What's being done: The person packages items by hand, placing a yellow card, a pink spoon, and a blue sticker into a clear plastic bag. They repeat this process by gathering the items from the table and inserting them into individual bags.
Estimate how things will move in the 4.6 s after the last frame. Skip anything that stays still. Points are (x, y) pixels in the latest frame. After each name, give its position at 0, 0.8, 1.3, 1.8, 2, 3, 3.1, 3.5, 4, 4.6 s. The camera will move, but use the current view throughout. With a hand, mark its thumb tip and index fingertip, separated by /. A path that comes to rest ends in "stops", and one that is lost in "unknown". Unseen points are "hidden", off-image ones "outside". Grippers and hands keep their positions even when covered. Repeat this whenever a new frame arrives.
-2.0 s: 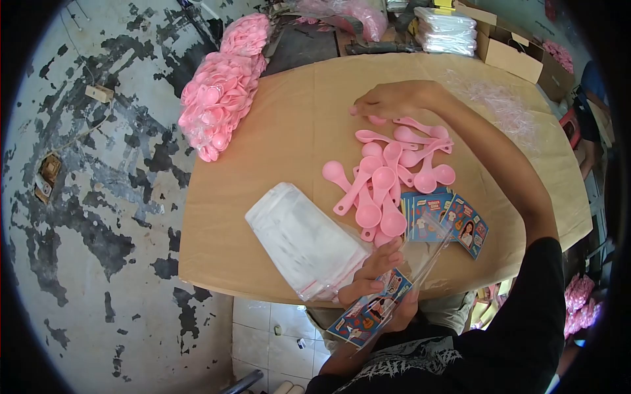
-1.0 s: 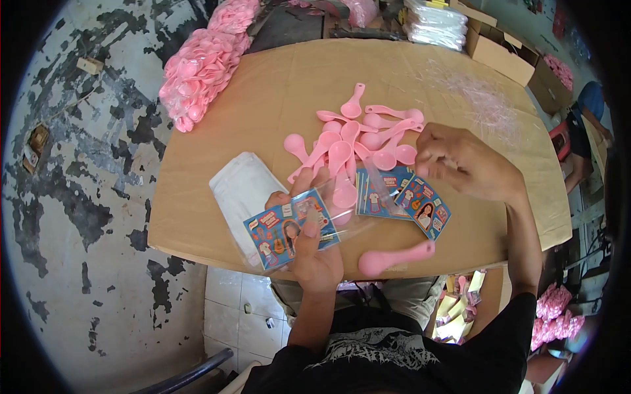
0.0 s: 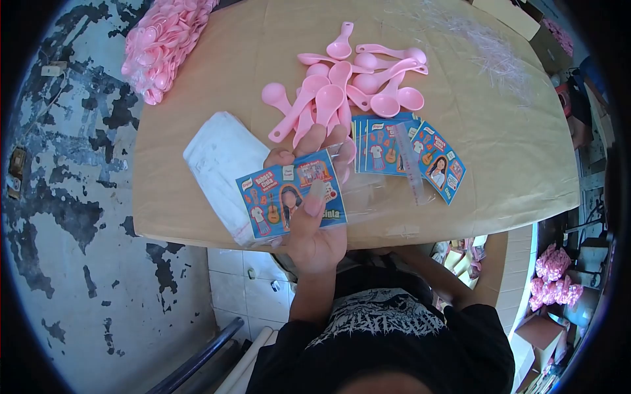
clear plastic bag with printed card: (301, 194) (294, 201) (293, 192) (314, 196) (352, 180) (404, 211) (399, 206) (402, 219) (376, 223) (396, 215)
pink plastic spoon: (389, 97) (385, 90) (409, 67) (385, 180) (406, 175) (380, 200) (376, 195) (365, 202) (351, 212) (370, 143)
left hand: (318, 202)/(285, 145) (312, 218)/(283, 166) (311, 200)/(271, 156) (355, 199)/(304, 149) (369, 200)/(344, 136) (368, 182)/(391, 148) (357, 169)/(375, 145) (377, 177)/(384, 160) (335, 179)/(348, 140) (369, 182)/(364, 137)
right hand: (371, 232)/(371, 226) (411, 86)/(387, 76) (432, 73)/(418, 62) (421, 196)/(403, 166) (451, 170)/(444, 144) (420, 152)/(399, 126) (421, 123)/(399, 87) (409, 170)/(399, 139) (481, 71)/(468, 49) (399, 143)/(397, 125)

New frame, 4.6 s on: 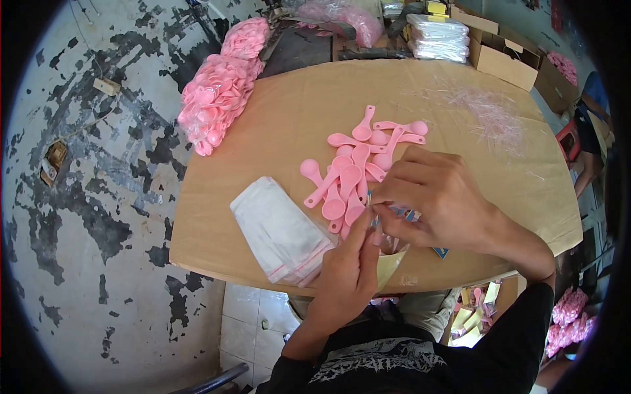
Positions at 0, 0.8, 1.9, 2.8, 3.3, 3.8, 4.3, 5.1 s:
clear plastic bag with printed card: (388, 259) (399, 172) (384, 198) (508, 272) hidden hidden hidden hidden
pink plastic spoon: (375, 210) (390, 150) hidden hidden hidden hidden hidden hidden
clear plastic bag: hidden hidden hidden hidden (280, 225) (270, 169) (319, 221) (344, 214)
blue printed card with yellow back: hidden hidden hidden (403, 208) (403, 208) (403, 208) (403, 208) (425, 174)
left hand: (372, 238)/(371, 208) (378, 127)/(393, 116) (371, 169)/(383, 168) (266, 245)/(273, 227) (275, 262)/(275, 249) (275, 263)/(278, 251) (287, 218)/(318, 192) (359, 208)/(351, 182)
right hand: (390, 212)/(389, 201) (410, 169)/(398, 145) (420, 177)/(403, 178) (521, 246)/(510, 227) (307, 224)/(319, 211) (317, 177)/(308, 175) (387, 192)/(379, 186) (429, 177)/(424, 169)

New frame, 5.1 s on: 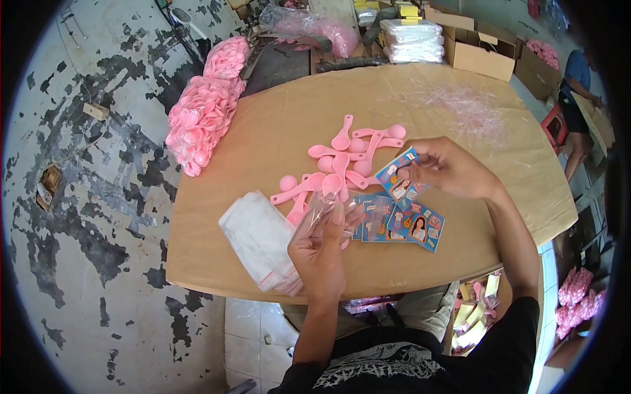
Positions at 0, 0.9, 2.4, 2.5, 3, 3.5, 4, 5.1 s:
clear plastic bag: (323, 221) (327, 208) (350, 213) (361, 217) (367, 231) (327, 232) (311, 243) (307, 235)
blue printed card with yellow back: (402, 175) (377, 201) (354, 212) (351, 221) (348, 245) (304, 249) (295, 258) (289, 246)
pink plastic spoon: (369, 156) (369, 156) (369, 156) (369, 156) (369, 156) (369, 156) (367, 156) (384, 203)
left hand: (336, 213)/(328, 190) (340, 208)/(330, 187) (341, 219)/(336, 186) (354, 222)/(342, 182) (392, 238)/(360, 201) (359, 236)/(305, 206) (348, 238)/(296, 215) (334, 234)/(285, 207)
right hand: (404, 178)/(400, 171) (382, 210)/(371, 198) (371, 211)/(368, 206) (372, 213)/(366, 204) (375, 223)/(368, 219) (407, 175)/(370, 186) (388, 143)/(374, 133) (416, 193)/(397, 183)

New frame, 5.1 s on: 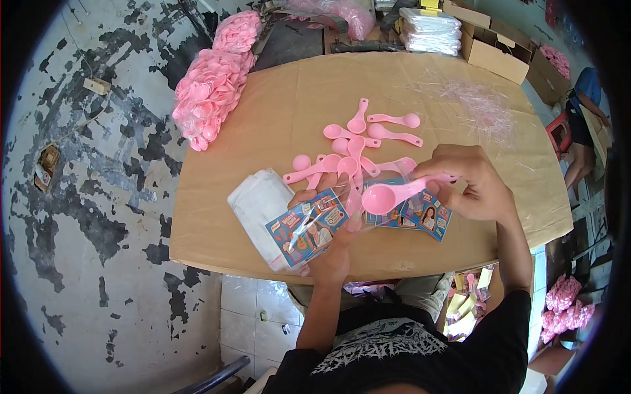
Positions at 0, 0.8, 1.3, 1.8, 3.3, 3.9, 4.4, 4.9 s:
clear plastic bag: (330, 219) (339, 214) (336, 212) (377, 189) (391, 218) (394, 211) (391, 212) (382, 197)
blue printed card with yellow back: (308, 228) (319, 225) (317, 221) hidden (389, 235) (393, 232) (391, 230) (386, 213)
pink plastic spoon: (402, 191) (365, 208) (358, 210) (373, 191) (389, 203) (387, 205) (388, 204) (376, 194)
left hand: (357, 219)/(309, 190) (369, 236)/(330, 187) (366, 240)/(341, 188) (409, 218)/(366, 165) (384, 183)/(378, 161) (385, 176)/(384, 150) (383, 183)/(379, 158) (361, 170)/(371, 152)
right hand: (437, 186)/(420, 175) (381, 197)/(383, 188) (382, 196)/(377, 192) (385, 160)/(384, 156) (392, 164)/(392, 150) (419, 124)/(417, 111) (396, 149)/(393, 141) (476, 99)/(473, 103)

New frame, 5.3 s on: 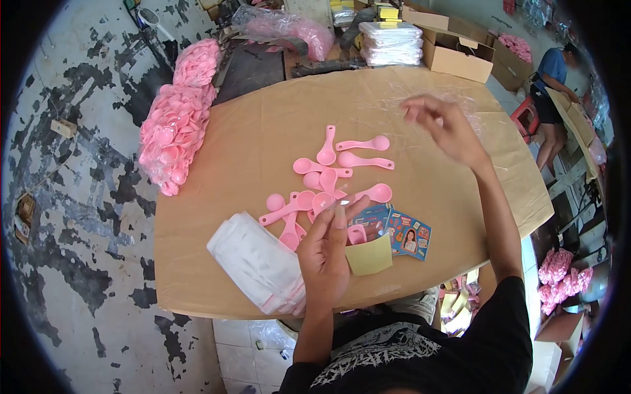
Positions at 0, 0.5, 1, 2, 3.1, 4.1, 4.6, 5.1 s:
clear plastic bag: (365, 241) (365, 243) (362, 243) (372, 244) (368, 244) (369, 239) (383, 228) (386, 231)
blue printed card with yellow back: (369, 255) (368, 255) (365, 255) (375, 255) (371, 256) (371, 246) (385, 241) (388, 240)
pink plastic spoon: (357, 234) (363, 224) (362, 227) (365, 222) (365, 223) (366, 225) (383, 228) (380, 226)
left hand: (339, 216)/(352, 197) (342, 217)/(348, 196) (338, 217)/(349, 196) (339, 214)/(351, 194) (346, 216)/(356, 200) (354, 223)/(345, 199) (369, 238)/(371, 214) (369, 237)/(371, 219)
right hand: (413, 120)/(404, 108) (370, 217)/(361, 203) (371, 230)/(361, 215) (374, 223)/(362, 212) (368, 221)/(363, 211) (372, 220)/(363, 211) (390, 228)/(379, 216) (398, 223)/(387, 211)

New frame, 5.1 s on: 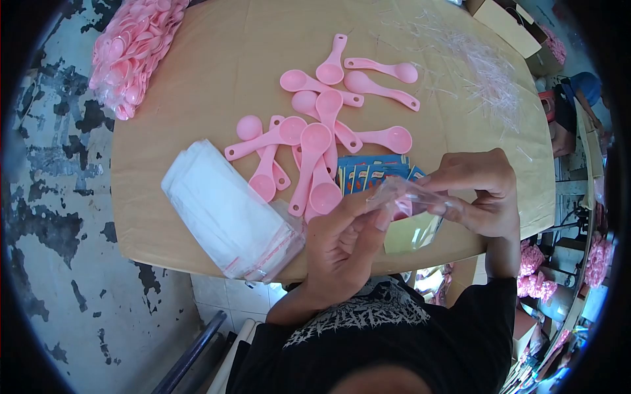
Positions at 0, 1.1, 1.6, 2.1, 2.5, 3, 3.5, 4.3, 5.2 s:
clear plastic bag: (411, 219) (418, 229) (419, 229) (422, 237) (420, 238) (420, 239) (421, 240) (419, 240) (415, 242)
blue printed card with yellow back: (411, 233) (417, 241) (417, 240) (421, 248) (420, 248) (419, 252) stops
left hand: (384, 221)/(392, 192) (386, 216)/(404, 191) (390, 215)/(405, 190) (395, 219)/(414, 197) (393, 216)/(412, 197) (387, 215)/(402, 202) (388, 213)/(401, 202) (389, 216)/(401, 206) (396, 220)/(410, 212)
right hand: (429, 209)/(419, 189) (438, 186)/(422, 186) (438, 188)/(422, 185) (449, 204)/(433, 215) (451, 207)/(433, 215) (441, 211)/(429, 218) unknown

